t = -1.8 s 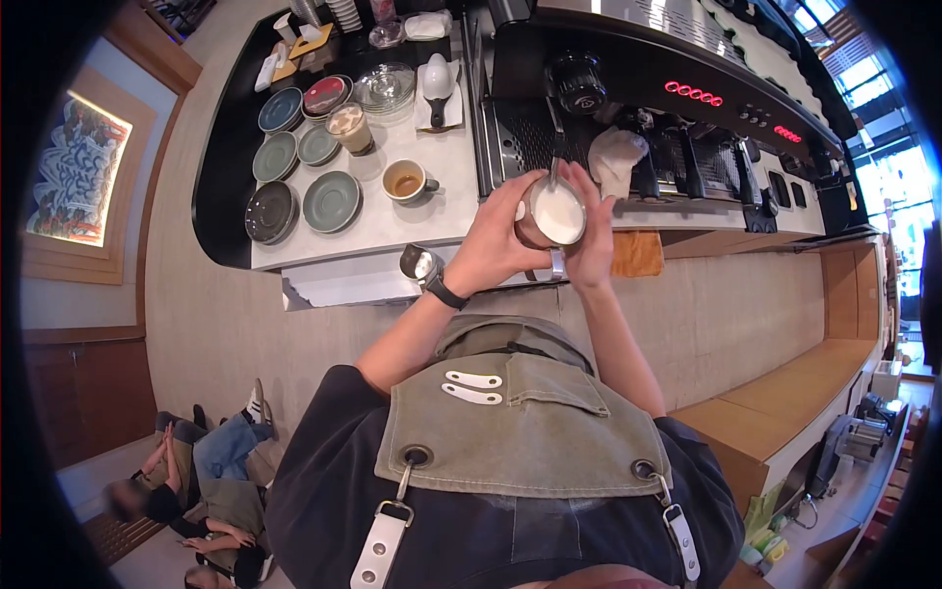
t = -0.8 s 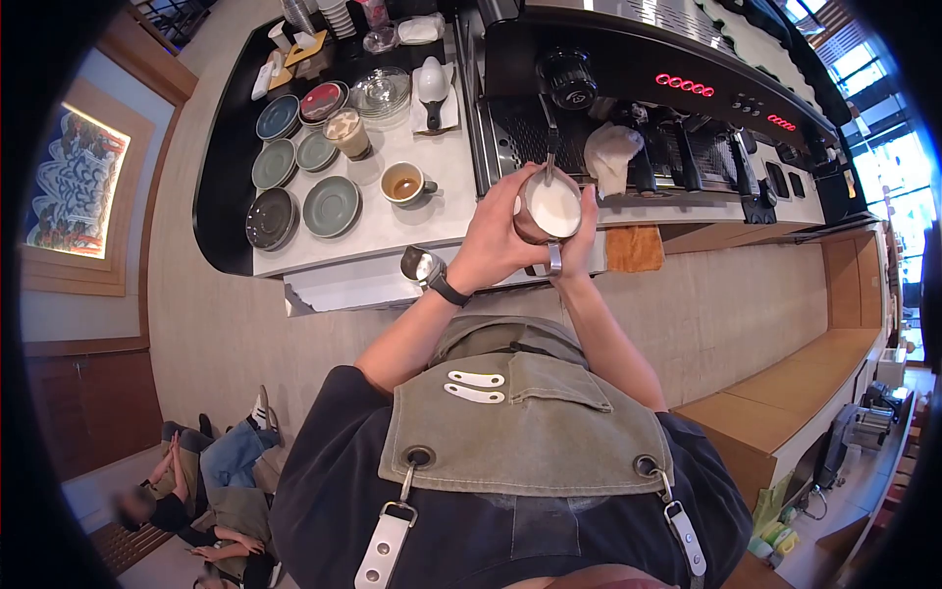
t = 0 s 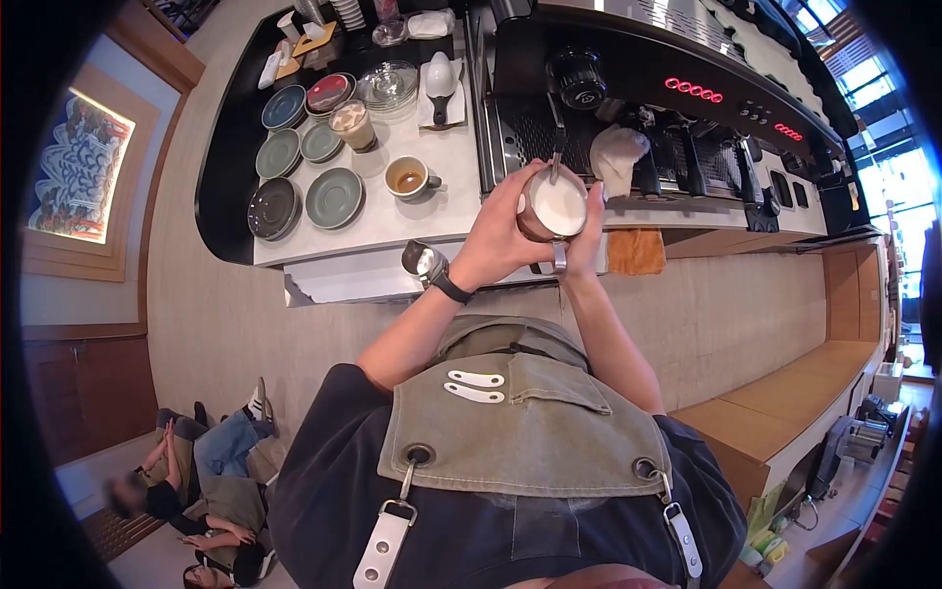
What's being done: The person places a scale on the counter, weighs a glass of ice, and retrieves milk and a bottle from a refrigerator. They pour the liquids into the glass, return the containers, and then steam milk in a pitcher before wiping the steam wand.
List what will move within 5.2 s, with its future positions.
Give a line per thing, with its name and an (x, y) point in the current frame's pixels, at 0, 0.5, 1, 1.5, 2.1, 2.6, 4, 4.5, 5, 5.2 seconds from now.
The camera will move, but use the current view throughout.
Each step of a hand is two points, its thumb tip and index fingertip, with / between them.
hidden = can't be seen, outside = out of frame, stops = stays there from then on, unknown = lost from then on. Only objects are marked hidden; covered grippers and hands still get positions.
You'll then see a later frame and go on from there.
steel pitcher of milk: (553, 206) (542, 230) (457, 295) (351, 281) (368, 267) stops
empty steel pitcher: (421, 261) (421, 261) (421, 261) (400, 261) (411, 259) stops
white cloth: (618, 155) (618, 155) (618, 155) (618, 155) (618, 155) (613, 155) (552, 194) (540, 216) (548, 196) (563, 192)
steel steam wand: (558, 138) (558, 138) (558, 138) (558, 138) (558, 138) (558, 138) (579, 141) (573, 147) stops
left hand: (552, 247)/(541, 162) (560, 270)/(532, 196) (488, 320)/(439, 272) (378, 300)/(340, 261) (391, 283)/(353, 247) (385, 323)/(376, 296) (574, 135)/(545, 133) stops
right hand: (601, 185)/(554, 166) (589, 206)/(544, 192) (484, 279)/(483, 265) (405, 286)/(431, 246) (477, 276)/(494, 260) (616, 156)/(616, 148) (525, 175)/(531, 140) (510, 219)/(528, 182) (518, 195)/(528, 157) (549, 166)/(539, 141)

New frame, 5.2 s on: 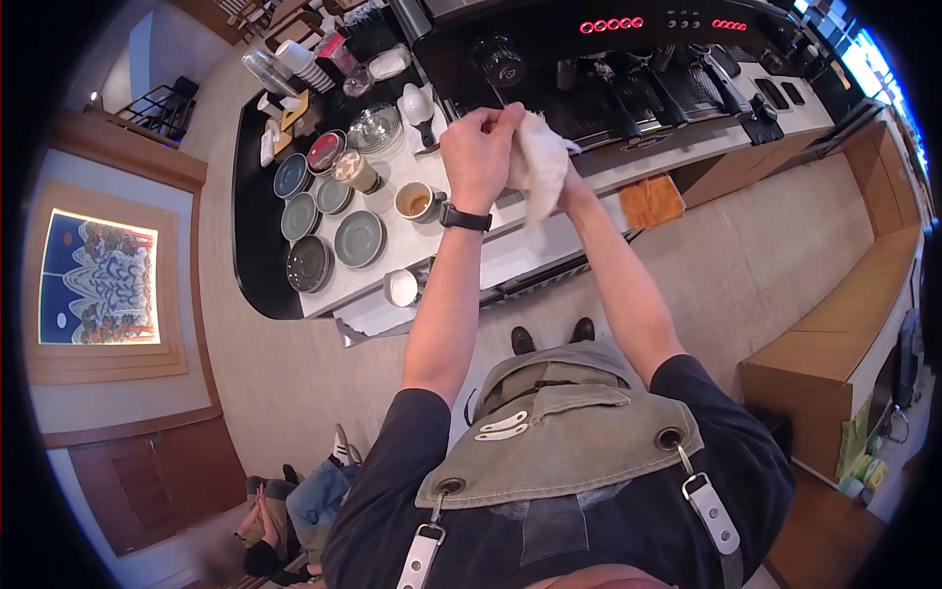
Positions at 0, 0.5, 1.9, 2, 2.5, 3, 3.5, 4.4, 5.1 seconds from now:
white cloth: (540, 163) (532, 182) (668, 259) (686, 253) (707, 246) (698, 248) (697, 250) (546, 112) (529, 156)
steel steam wand: (511, 115) (514, 118) (531, 86) (531, 85) (538, 81) (538, 81) (538, 81) (536, 79) (533, 101)
left hand: (521, 109)/(504, 120) (521, 114)/(504, 120) (558, 91)/(548, 101) (554, 93)/(538, 96) (470, 67)/(500, 57) (486, 77)/(510, 54) (483, 68)/(496, 44) (528, 141)/(503, 117) (473, 187)/(472, 181)
right hand: (516, 145)/(504, 127) (522, 172)/(518, 141) (679, 241)/(652, 229) (700, 234)/(671, 222) (725, 221)/(695, 213) (722, 223)/(692, 212) (722, 227)/(690, 215) (539, 110)/(534, 91) (540, 125)/(537, 125)

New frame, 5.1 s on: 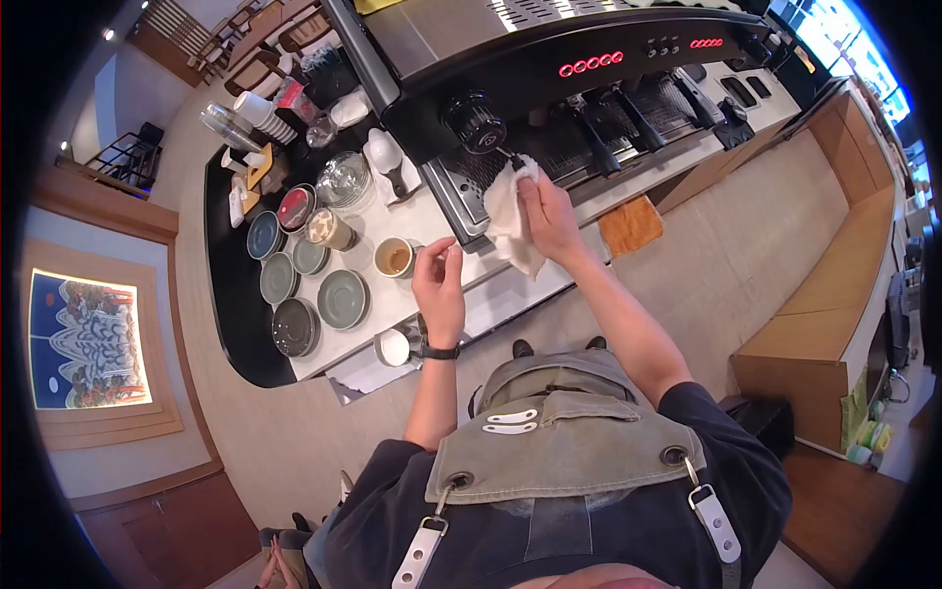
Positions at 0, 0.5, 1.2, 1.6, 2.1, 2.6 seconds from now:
white cloth: (512, 215) (542, 247) (676, 257) (682, 251) (641, 239) (632, 241)
steel steam wand: (514, 161) (525, 180) (533, 124) hidden hidden hidden
left hand: (456, 251)/(454, 243) (510, 176)/(510, 172) (532, 111)/(523, 110) (516, 89)/(502, 82) (565, 164)/(589, 175) (615, 237)/(612, 234)
right hand: (521, 181)/(516, 179) (538, 230)/(523, 228) (667, 250)/(659, 229) (661, 247)/(662, 225) (624, 243)/(628, 205) (642, 231)/(631, 222)

